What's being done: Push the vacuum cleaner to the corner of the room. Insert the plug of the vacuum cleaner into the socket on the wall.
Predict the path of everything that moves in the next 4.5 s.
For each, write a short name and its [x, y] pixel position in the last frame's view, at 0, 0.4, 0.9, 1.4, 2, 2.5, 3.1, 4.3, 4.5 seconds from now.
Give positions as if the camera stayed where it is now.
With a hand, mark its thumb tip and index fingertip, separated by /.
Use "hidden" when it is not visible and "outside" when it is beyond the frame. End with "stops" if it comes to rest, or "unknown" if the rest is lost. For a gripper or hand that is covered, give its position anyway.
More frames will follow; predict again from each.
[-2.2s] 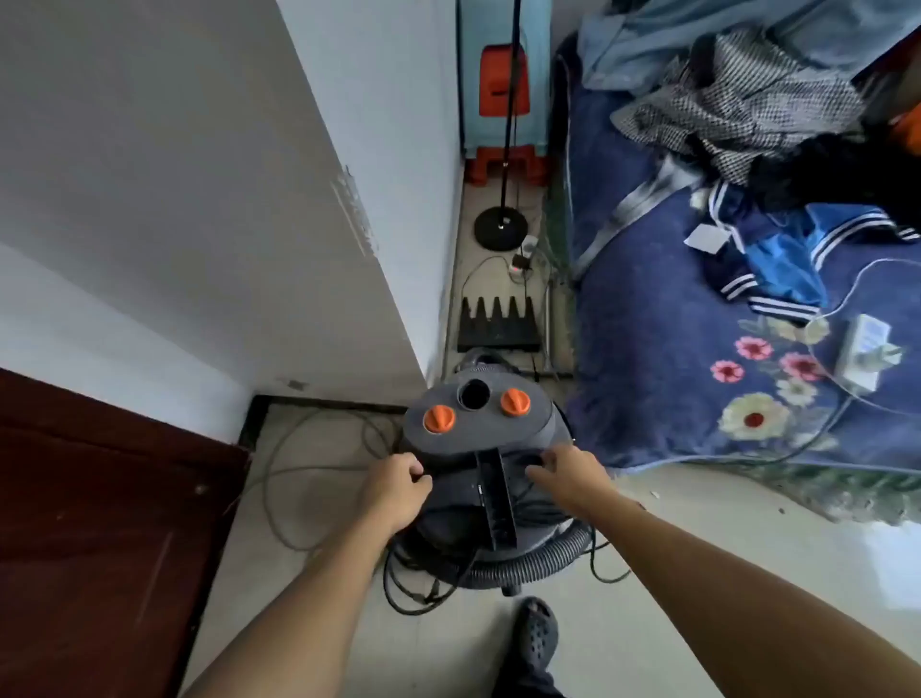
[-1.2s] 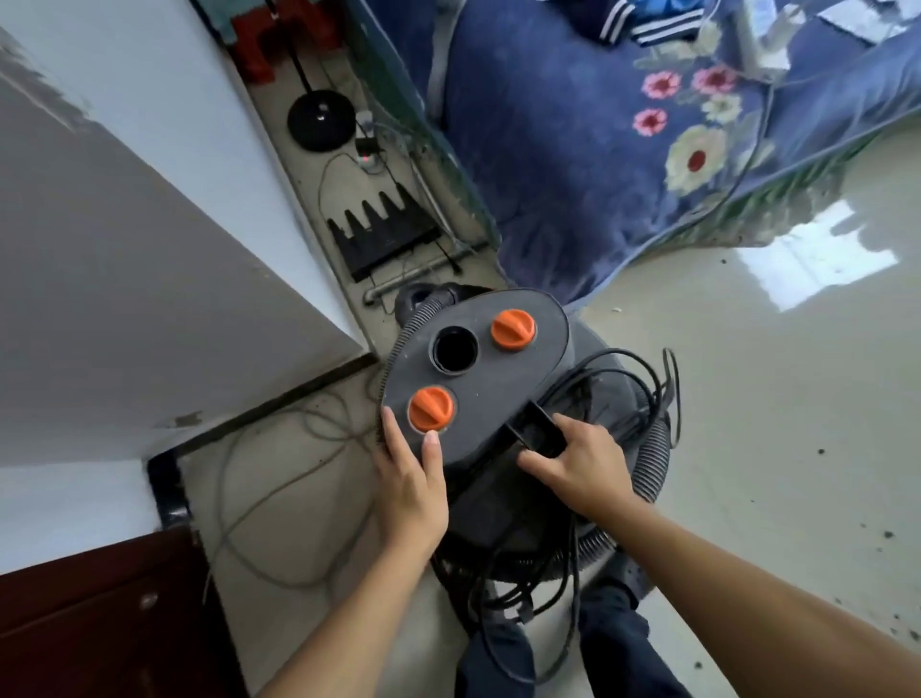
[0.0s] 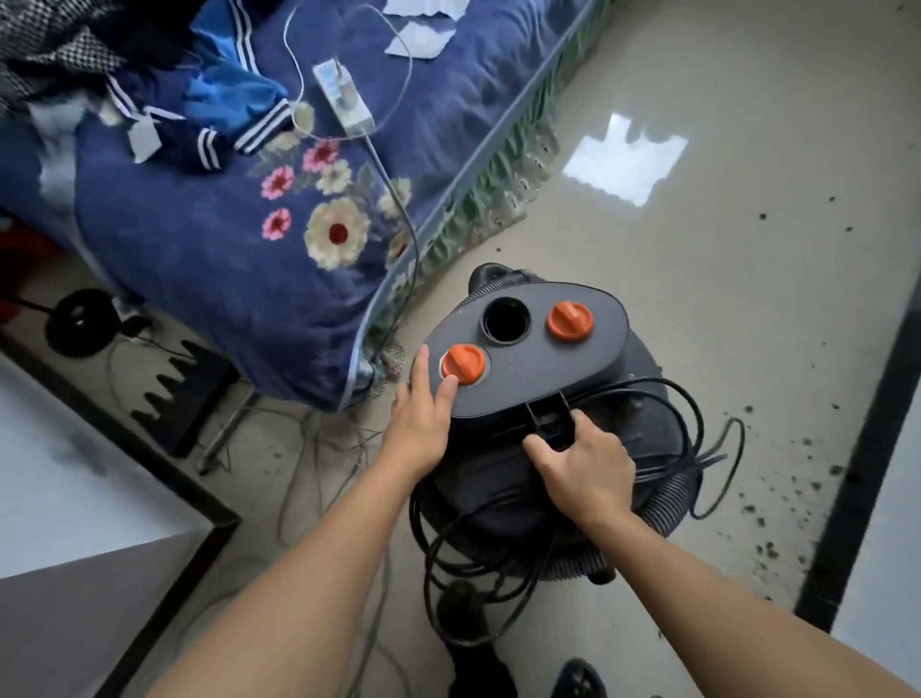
gray canister vacuum cleaner with orange knobs: [541, 414] [602, 326] [649, 255] [653, 169] [667, 99] [667, 71] stops
black power cord with plug: [518, 511] [571, 369] [649, 249] [665, 107] [645, 15] outside outside outside outside
ribbed suction hose with black and orange nozzle: [665, 504] [670, 478] [686, 422] [690, 346] [619, 286] [594, 255] [692, 154] stops
left hand: [453, 374]/[423, 342] [520, 253]/[480, 228] [593, 141]/[561, 170] [604, 8]/[587, 45] outside outside outside outside outside
right hand: [530, 427]/[560, 420] [595, 290]/[617, 311] [681, 171]/[695, 198] [685, 42]/[694, 71] outside outside [736, 12]/outside outside outside

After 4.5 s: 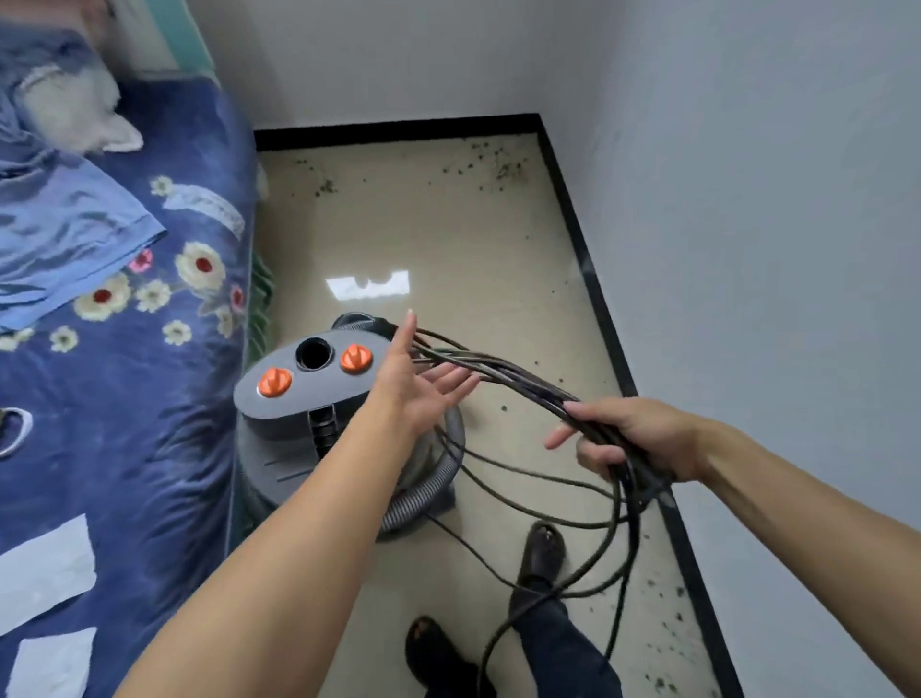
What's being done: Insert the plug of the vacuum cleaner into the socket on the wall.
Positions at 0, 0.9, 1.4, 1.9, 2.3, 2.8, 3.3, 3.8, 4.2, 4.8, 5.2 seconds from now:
black power cord with plug: [576, 417] [471, 207] [434, 199] [432, 215] [411, 158] [428, 65] [486, 96] [500, 185] [506, 217] stops
left hand: [420, 313]/[445, 359] [388, 140]/[382, 178] [319, 143]/[333, 146] [289, 186]/[300, 179] [355, 111]/[344, 116] outside outside [505, 77]/[492, 86] [507, 126]/[503, 130] stops
right hand: [565, 407]/[545, 452] [616, 168]/[605, 212] [547, 66]/[542, 70] [479, 26]/[474, 47] outside outside outside [579, 97]/[569, 99] [576, 144]/[571, 142] [577, 139]/[574, 137] [583, 141]/[579, 138]

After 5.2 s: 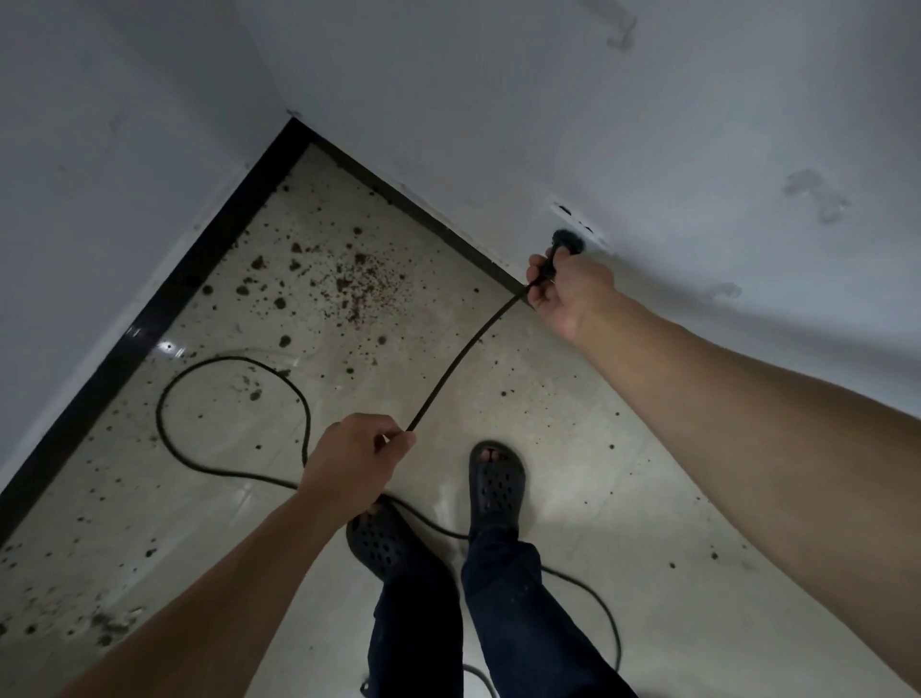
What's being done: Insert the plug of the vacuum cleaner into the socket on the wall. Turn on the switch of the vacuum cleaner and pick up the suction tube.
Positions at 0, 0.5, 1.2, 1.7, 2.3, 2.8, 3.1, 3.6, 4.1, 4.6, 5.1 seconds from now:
black power cord with plug: [439, 386] [436, 389] [363, 503] [497, 677] [530, 683] stops
left hand: [410, 428]/[402, 457] [399, 436]/[383, 469] outside outside outside outside outside outside outside outside outside
right hand: [554, 255]/[539, 255] [559, 256]/[543, 250] [404, 475]/[397, 472] outside outside outside outside outside outside outside unknown

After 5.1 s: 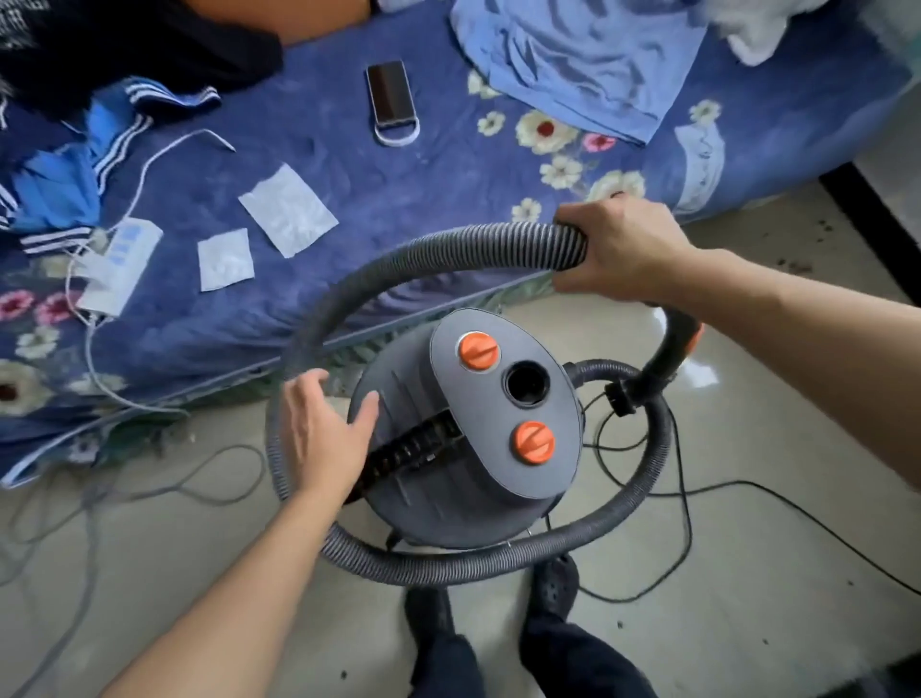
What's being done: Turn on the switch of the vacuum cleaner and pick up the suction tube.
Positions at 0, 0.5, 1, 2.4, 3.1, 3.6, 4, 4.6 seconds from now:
ribbed suction hose with black and orange nozzle: [576, 248] [539, 380] [683, 522] [676, 459] [626, 486] [632, 497] [665, 525] [673, 547]
left hand: [373, 395]/[324, 375] [330, 510]/[343, 487] outside/[456, 637] [485, 348]/[464, 342] [491, 346]/[481, 338] [480, 349]/[479, 340] [550, 438]/[518, 431] [529, 435]/[527, 433]
right hand: [554, 276]/[568, 246] [521, 414]/[542, 354] [648, 472]/[623, 481] [652, 434]/[668, 439] [600, 452]/[615, 457] [604, 461]/[618, 466] [639, 489]/[653, 498] [648, 508]/[661, 515]

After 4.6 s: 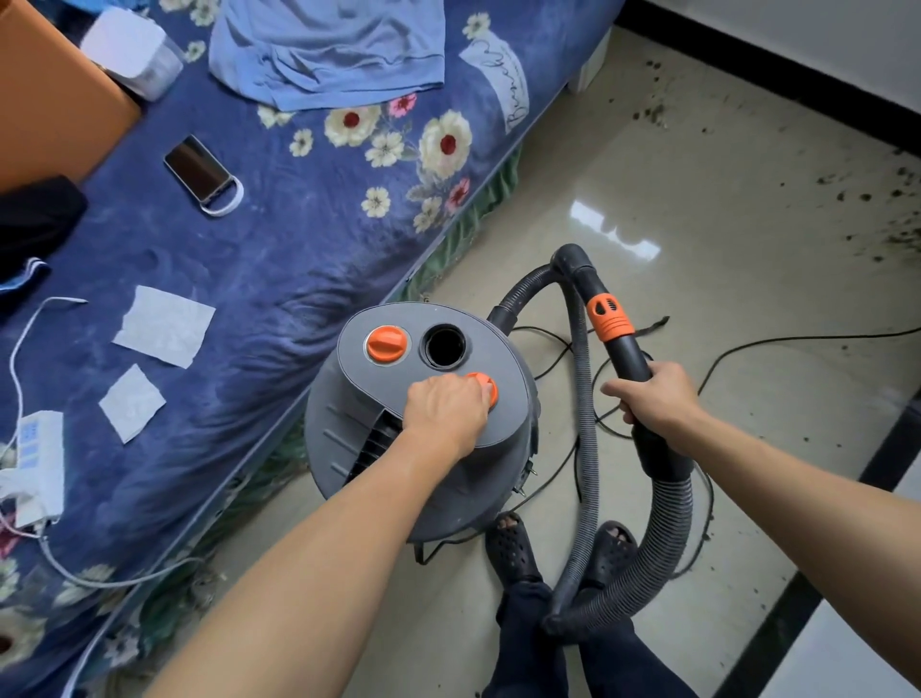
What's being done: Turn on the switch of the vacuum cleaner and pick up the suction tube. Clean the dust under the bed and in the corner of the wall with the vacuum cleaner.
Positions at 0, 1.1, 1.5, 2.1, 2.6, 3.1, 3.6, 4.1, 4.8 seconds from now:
ribbed suction hose with black and orange nozzle: [648, 410] [817, 321] outside outside outside [713, 34] [614, 133] [580, 157] [603, 143]
left hand: [463, 391]/[465, 391] [606, 404]/[571, 394] [714, 368]/[678, 337] [763, 96]/[770, 72] [736, 70]/[736, 56] [670, 103]/[664, 94] [615, 162]/[601, 157] [586, 202]/[579, 197] [615, 177]/[600, 162]
right hand: [605, 391]/[621, 390] [774, 250]/[803, 259] outside outside outside outside [607, 107]/[611, 106] [578, 119]/[578, 125] [598, 115]/[599, 118]

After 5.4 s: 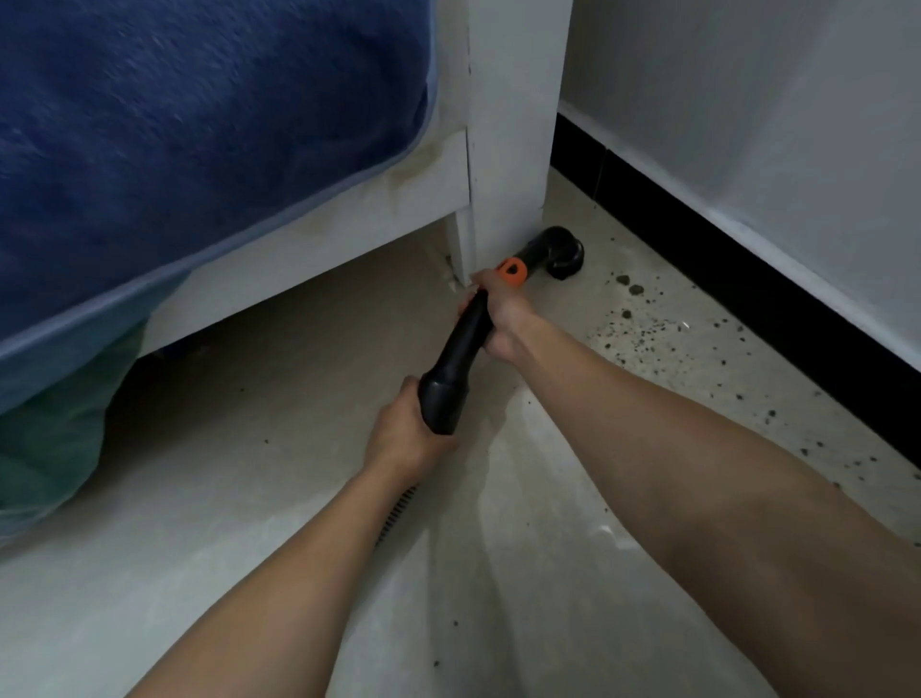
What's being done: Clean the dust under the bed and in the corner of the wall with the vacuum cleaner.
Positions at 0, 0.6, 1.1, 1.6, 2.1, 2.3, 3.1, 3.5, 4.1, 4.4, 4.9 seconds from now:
ribbed suction hose with black and orange nozzle: [458, 357] [518, 323] [539, 344] [494, 342] [476, 325] [481, 310] [504, 303] [407, 361] [348, 465] [395, 469] [376, 455]
left hand: [457, 432]/[434, 389] [518, 398]/[499, 356] [525, 431]/[514, 373] [478, 442]/[468, 382] [462, 423]/[440, 364] [470, 398]/[446, 343] [489, 378]/[477, 342] [381, 469]/[374, 415] [310, 609]/[325, 534] [356, 601]/[372, 527] [351, 589]/[355, 514]
right hand: [467, 284]/[472, 292] [528, 257]/[533, 261] [561, 275]/[558, 283] [511, 275]/[508, 285] [488, 256]/[491, 266] [493, 243]/[501, 251] [515, 243]/[519, 251] [420, 294]/[419, 306] [377, 388]/[372, 400] [434, 395]/[425, 408] [400, 372]/[396, 386]

